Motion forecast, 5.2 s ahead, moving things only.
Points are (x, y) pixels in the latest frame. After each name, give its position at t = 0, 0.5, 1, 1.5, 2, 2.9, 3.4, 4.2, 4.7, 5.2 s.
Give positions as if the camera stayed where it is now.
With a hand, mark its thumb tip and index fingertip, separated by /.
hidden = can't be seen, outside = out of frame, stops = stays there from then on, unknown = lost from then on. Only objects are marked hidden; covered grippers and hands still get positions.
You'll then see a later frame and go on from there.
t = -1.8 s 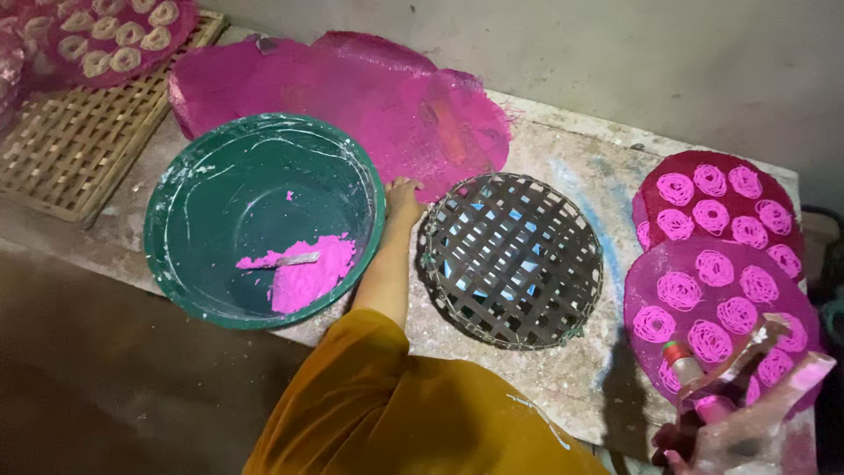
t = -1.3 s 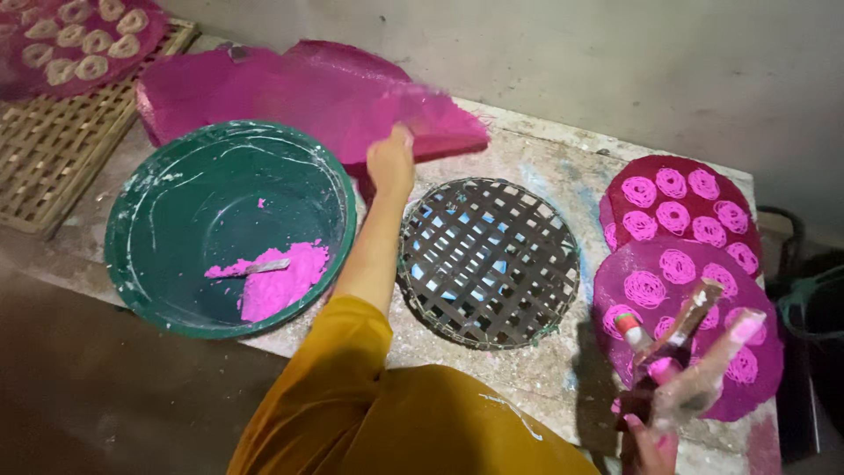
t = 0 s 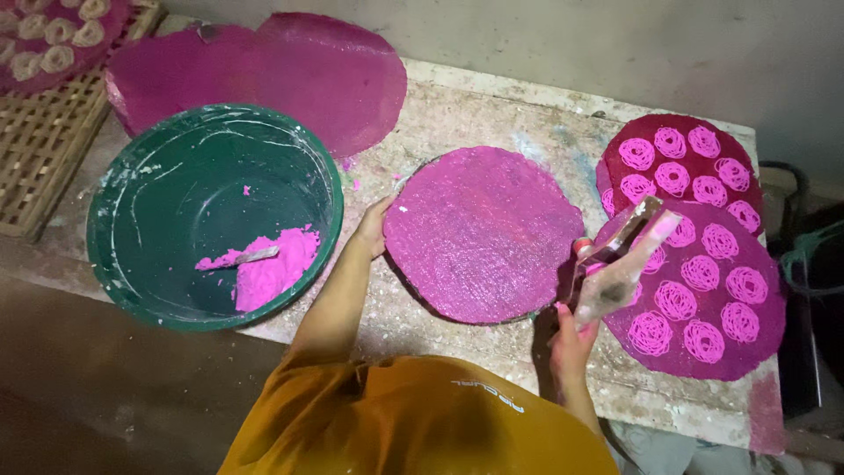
wooden hand dough press: (604, 281) (619, 265) (673, 337) (674, 358) (490, 307) (513, 267) (525, 258) (515, 259) (497, 223) (503, 214)
round pink mesh mat: (483, 235) (494, 232) (539, 251) stops
left hand: (399, 186)/(424, 192) (411, 219)/(420, 202) (408, 244)/(394, 208) (404, 241)/(403, 237) (397, 226)/(447, 214) (409, 195)/(437, 215) (449, 196)/(478, 205) (435, 208)/(464, 205) (393, 173)/(424, 192) (404, 171)/(430, 186)
right hand: (560, 303)/(582, 284) (578, 288)/(602, 271) (617, 336)/(651, 340) (611, 358)/(630, 351) (547, 331)/(520, 349) (548, 291)/(564, 321) (559, 285)/(573, 304) (566, 275)/(559, 293) (531, 235)/(543, 258) (534, 226)/(551, 242)

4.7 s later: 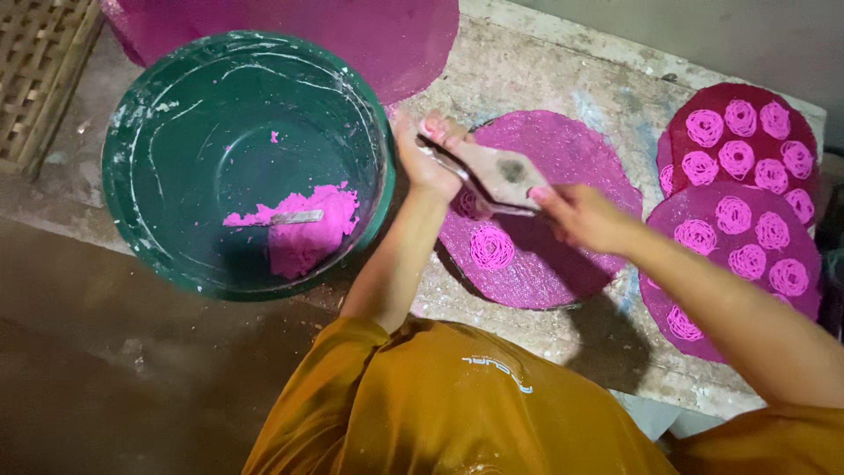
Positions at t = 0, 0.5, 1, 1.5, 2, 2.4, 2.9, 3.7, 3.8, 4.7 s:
wooden hand dough press: (501, 175) (509, 166) (511, 149) (508, 131) (261, 318) (224, 248) (210, 169) (159, 177) (131, 183) (139, 204)
left hand: (395, 108)/(427, 133) (407, 107)/(434, 128) (443, 120)/(490, 150) (432, 224)/(429, 172) (257, 341)/(296, 303) (159, 247)/(175, 230) (218, 221)/(227, 210) (189, 197)/(148, 162) (165, 194)/(108, 162) (157, 210)/(91, 178)
right hand: (536, 192)/(543, 217) (540, 182)/(554, 200) (544, 171)/(551, 184) (533, 184)/(532, 168) (298, 320)/(324, 287) (315, 273)/(325, 243) (174, 216)/(125, 136) (178, 216)/(112, 211) (192, 201)/(131, 178) (287, 215)/(304, 211)

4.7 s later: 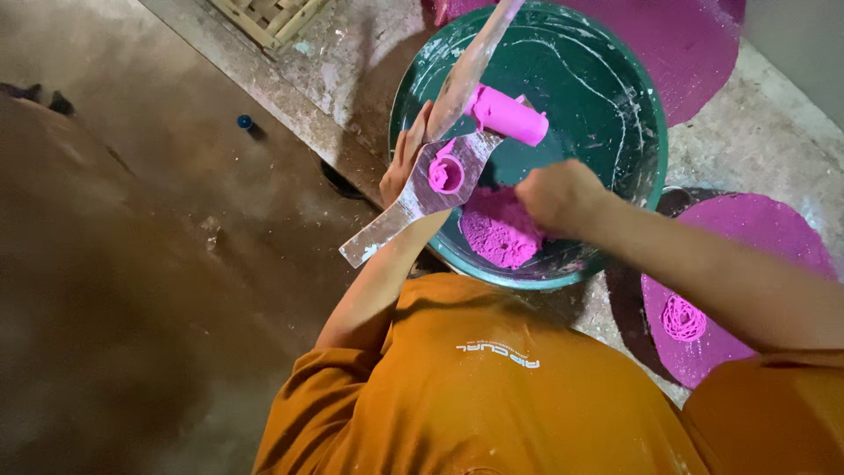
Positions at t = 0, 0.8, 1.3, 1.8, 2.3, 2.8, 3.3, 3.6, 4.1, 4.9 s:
wooden hand dough press: (452, 152) (456, 136) (510, 168) (512, 156) (524, 146) (524, 145) (482, 77) (506, 63) (481, 42) (624, 283)
flat dough spatula: hidden hidden (594, 200) (558, 186) (545, 167) (529, 153) (515, 140) (549, 95) (550, 184) (470, 238)
left hand: (458, 162)/(434, 110) (468, 146)/(444, 95) (508, 192)/(514, 127) (514, 195)/(512, 146) (535, 193)/(542, 126) (523, 182)/(543, 119) (497, 103)/(489, 56) (514, 106)/(500, 66) (475, 107)/(475, 84) (609, 311)/(638, 285)
right hand: (530, 210)/(545, 212) (522, 215)/(523, 213) (636, 200)/(616, 205) (652, 205)/(613, 184) (596, 188)/(589, 173) (579, 200)/(571, 175) (547, 186)/(540, 134) (576, 160)/(573, 123) (550, 194)/(547, 164) (636, 324)/(710, 266)

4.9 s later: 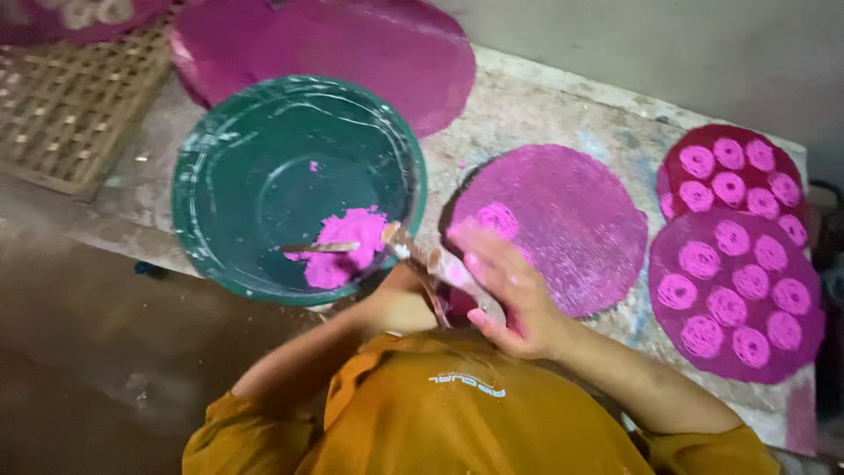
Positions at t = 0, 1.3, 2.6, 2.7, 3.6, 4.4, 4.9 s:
wooden hand dough press: (451, 284) (573, 303) (566, 259) (562, 253) (569, 249) (555, 231) (562, 214)
left hand: (462, 310)/(478, 278) (474, 233)/(509, 219) (488, 187)/(505, 194) (489, 178)/(511, 184) (482, 164)/(520, 175) (475, 162)/(493, 179) (503, 176)/(527, 202)
right hand: (471, 313)/(474, 247) (621, 337)/(573, 330) (598, 285)/(595, 298) (594, 281)/(587, 288) (608, 263)/(590, 290) (586, 244)/(589, 271) (591, 234)/(591, 252)

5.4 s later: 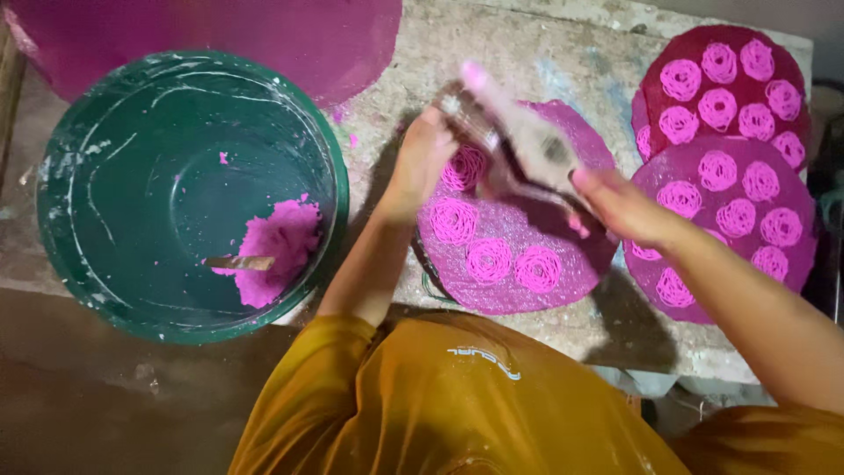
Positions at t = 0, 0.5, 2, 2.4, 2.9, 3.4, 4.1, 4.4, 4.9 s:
wooden hand dough press: (530, 152) (531, 188) (543, 150) (376, 342) (284, 213) (196, 169) (168, 196) (192, 229) (213, 218)
flat dough spatula: (240, 263) (240, 263) (240, 263) (240, 263) (240, 263) (240, 263) (240, 263) (286, 253) (338, 241)
left hand: (431, 104)/(465, 100) (425, 93)/(451, 124) (496, 196)/(504, 146) (388, 351)/(399, 346) (225, 239)/(250, 235) (224, 207)/(205, 186) (201, 198)/(151, 182) (213, 217)/(142, 201) (233, 216)/(176, 199)
right hand: (576, 175)/(568, 209) (567, 205)/(571, 230) (568, 208)/(568, 185) (445, 360)/(441, 291) (390, 193)/(368, 167) (252, 179)/(214, 143) (234, 216)/(174, 204) (317, 215)/(314, 211) (384, 245)/(370, 233)

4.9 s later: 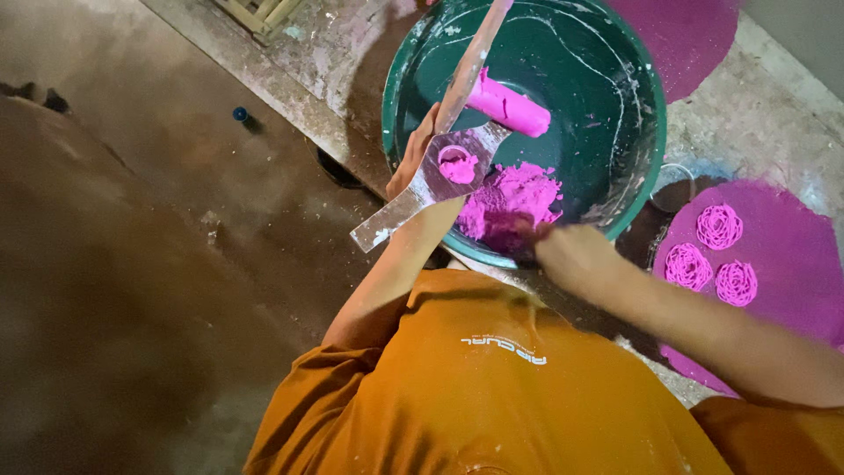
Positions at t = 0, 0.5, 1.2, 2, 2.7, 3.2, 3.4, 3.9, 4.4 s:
wooden hand dough press: (459, 148) (486, 163) (476, 143) (469, 132) (450, 67) (524, 89) (677, 240) (771, 417) outside
round pink mesh mat: (749, 281) (749, 281) (749, 281) (749, 281) (749, 281) (749, 281) (749, 281) (749, 281) (765, 326)
flat dough spatula: (514, 227) (561, 190) (510, 173) (502, 167) (489, 112) (496, 138) (499, 148) (506, 169) (506, 169)
left hand: (473, 156)/(445, 113) (490, 183)/(485, 122) (477, 182)/(480, 131) (473, 159)/(473, 101) (456, 107)/(445, 65) (498, 177)/(510, 159) (584, 280)/(612, 254) (724, 389)/(747, 367) (676, 318)/(665, 258)
right hand: (550, 254)/(538, 235) (608, 205)/(586, 208) (580, 198)/(568, 178) (566, 198)/(553, 180) (522, 154)/(521, 121) (595, 163)/(640, 84) outside outside outside/(822, 429)

